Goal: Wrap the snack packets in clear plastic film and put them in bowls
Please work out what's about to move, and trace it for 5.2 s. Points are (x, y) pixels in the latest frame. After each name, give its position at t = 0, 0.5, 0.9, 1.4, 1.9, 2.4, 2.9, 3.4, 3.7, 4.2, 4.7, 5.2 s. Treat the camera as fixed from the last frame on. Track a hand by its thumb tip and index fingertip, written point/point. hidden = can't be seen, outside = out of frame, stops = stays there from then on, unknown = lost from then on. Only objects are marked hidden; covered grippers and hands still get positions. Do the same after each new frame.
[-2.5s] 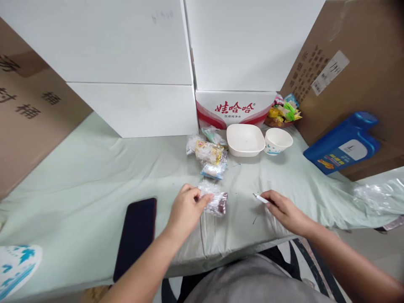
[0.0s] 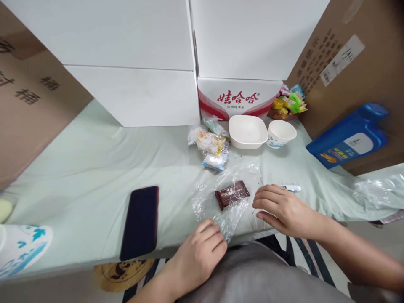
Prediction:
dark brown snack packet: (232, 194) (232, 194) (226, 198) (247, 134) (248, 137) stops
clear plastic film sheet: (226, 200) (226, 198) (223, 193) (218, 198) (218, 204) (214, 208) (229, 208) (234, 208) (240, 215) (235, 201) (232, 197) (231, 198)
left hand: (224, 246)/(228, 251) (218, 232)/(225, 238) (225, 217)/(216, 190) (223, 223)/(215, 193) (225, 224)/(221, 198) (215, 225)/(216, 209) (218, 225)/(218, 198) (209, 255)/(214, 235) (204, 251)/(206, 252) (203, 199)/(199, 185) (202, 193)/(190, 183) (199, 196)/(188, 184)
right hand: (258, 215)/(253, 212) (253, 210)/(253, 211) (232, 206)/(222, 193) (248, 143)/(246, 125) (225, 215)/(203, 185) (262, 208)/(264, 207) (256, 215)/(256, 194) (277, 223)/(271, 225) (287, 226)/(280, 228) (267, 192)/(265, 192) (266, 189)/(264, 184) (266, 190)/(263, 182)

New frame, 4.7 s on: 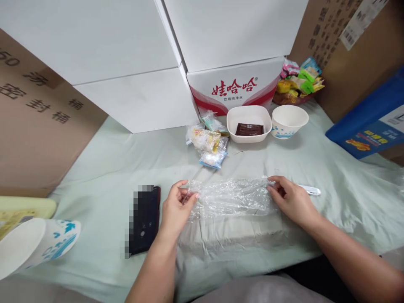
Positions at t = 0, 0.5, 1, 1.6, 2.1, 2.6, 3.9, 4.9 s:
clear plastic film sheet: (230, 197) (230, 197) (233, 204) (235, 209) (232, 210) (241, 214) (241, 208) (246, 209)
left hand: (197, 193)/(187, 183) (196, 196)/(186, 183) (195, 191)/(187, 183) (197, 194)/(195, 189) (196, 194)/(194, 188) (236, 236)/(240, 208) (198, 189)/(198, 188) (204, 191)/(202, 184)
right hand: (270, 187)/(268, 181) (270, 188)/(267, 179) (274, 192)/(268, 185) (277, 200)/(269, 191) (277, 206)/(269, 197) (276, 200)/(273, 190) (267, 237)/(255, 229) (282, 185)/(281, 188)

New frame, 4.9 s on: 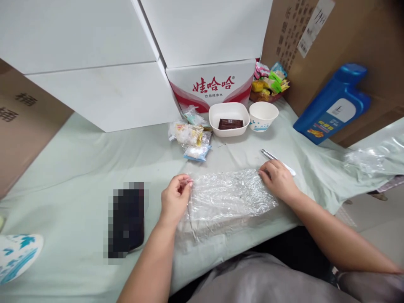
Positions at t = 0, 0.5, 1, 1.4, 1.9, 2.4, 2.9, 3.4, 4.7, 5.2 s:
clear plastic film sheet: (230, 194) (230, 192) (228, 191) (231, 185) (228, 189) (229, 188) (245, 204) (236, 193) (225, 181) (224, 181)
left hand: (190, 183)/(188, 177) (191, 182)/(190, 175) (210, 224)/(211, 212) (196, 210)/(200, 214) (192, 189)/(192, 185) (212, 197)/(213, 190) (224, 209)/(226, 197) (233, 231)/(246, 217) (220, 204)/(229, 197) (218, 205)/(221, 196)
right hand: (260, 170)/(260, 173) (258, 171)/(258, 169) (262, 210)/(256, 207) (274, 194)/(269, 195) (263, 177)/(263, 178) (243, 222)/(232, 192) (287, 212)/(274, 213) (234, 181)/(231, 181) (227, 166)/(228, 163) (229, 206)/(226, 200)

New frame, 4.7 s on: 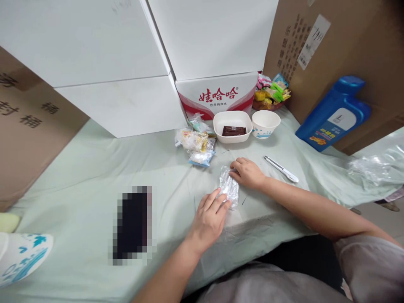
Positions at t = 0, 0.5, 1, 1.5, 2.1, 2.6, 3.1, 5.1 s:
clear plastic film sheet: (229, 187) (228, 187) (231, 198) (230, 196) (231, 193) (229, 190) (225, 196) hidden
left hand: (223, 209)/(232, 202) (222, 211)/(224, 201) (220, 209)/(226, 204) (224, 202)/(225, 189) (225, 203)/(234, 198) (224, 204)/(229, 200) (223, 205)/(224, 210) unknown
right hand: (230, 171)/(232, 168) (232, 212)/(229, 205) (237, 208)/(233, 207) (236, 190)/(236, 190) (237, 188)/(235, 185) (232, 206)/(224, 193) (234, 199)/(225, 196) (211, 162)/(209, 150)

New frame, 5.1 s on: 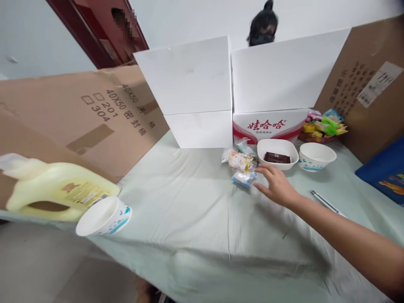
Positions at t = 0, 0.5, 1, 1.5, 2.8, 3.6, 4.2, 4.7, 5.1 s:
white utility knife: (328, 205) (328, 205) (332, 204) (299, 219) (347, 208) stops
yellow snack packet: (241, 162) (245, 173) (276, 219) (275, 220) (272, 218) (269, 215) (275, 214) (272, 214) (276, 222)
clear plastic film sheet: (239, 160) (245, 173) (274, 218) (273, 219) (270, 221) (268, 217) (276, 215) (273, 221) (280, 227)
right hand: (255, 183)/(254, 171) (249, 177)/(251, 166) (313, 205)/(312, 195) (300, 224)/(284, 217) (296, 228)/(277, 223) (286, 226)/(279, 226) (318, 221)/(315, 208) (289, 237)/(289, 238) (292, 217)/(287, 219)

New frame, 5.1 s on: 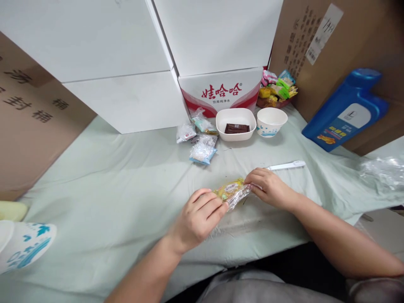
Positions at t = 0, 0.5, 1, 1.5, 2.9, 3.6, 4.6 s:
yellow snack packet: (232, 194) (243, 193) (243, 193) (239, 201) (232, 116) stops
clear plastic film sheet: (236, 197) (251, 195) (246, 193) (235, 197) (232, 208) (234, 215) (230, 199)
left hand: (218, 207)/(229, 209) (216, 208)/(223, 212) (222, 219)/(224, 219) (213, 197)/(212, 182) (201, 184)/(195, 177) (199, 187)/(203, 179) (223, 277)/(220, 242)
right hand: (247, 185)/(244, 187) (260, 163)/(260, 169) (262, 163)/(259, 161) (244, 208)/(238, 181) (231, 217)/(221, 193) (230, 221)/(223, 185) (260, 227)/(255, 233)

